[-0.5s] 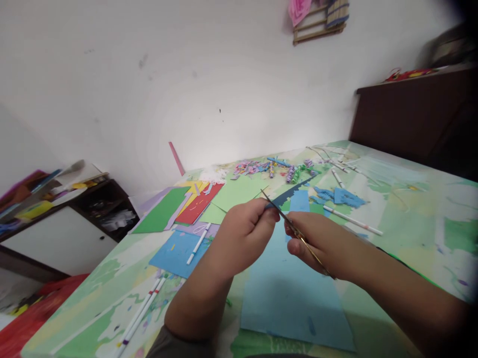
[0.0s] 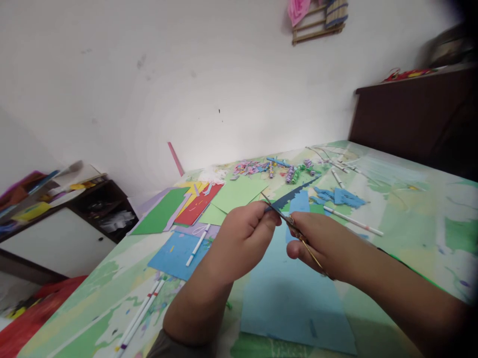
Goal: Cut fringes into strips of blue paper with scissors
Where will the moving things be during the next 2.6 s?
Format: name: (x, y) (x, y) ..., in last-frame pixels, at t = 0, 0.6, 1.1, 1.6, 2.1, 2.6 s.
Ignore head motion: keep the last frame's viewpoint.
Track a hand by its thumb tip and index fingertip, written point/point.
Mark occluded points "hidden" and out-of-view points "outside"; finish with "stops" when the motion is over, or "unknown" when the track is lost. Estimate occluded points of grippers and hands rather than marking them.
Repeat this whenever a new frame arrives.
fringed blue paper strip: (289, 196) (288, 194) (293, 196) (295, 207) (291, 200) (288, 189)
left hand: (273, 214)/(276, 229) (273, 213)/(277, 229) (273, 214)/(280, 230) (273, 221)/(275, 236) (280, 209)/(278, 229) (272, 207)/(279, 218)
right hand: (273, 243)/(295, 242) (273, 247)/(294, 239) (274, 242)/(293, 239) (273, 249)/(293, 239) (289, 242)/(296, 235) (278, 238)/(297, 236)

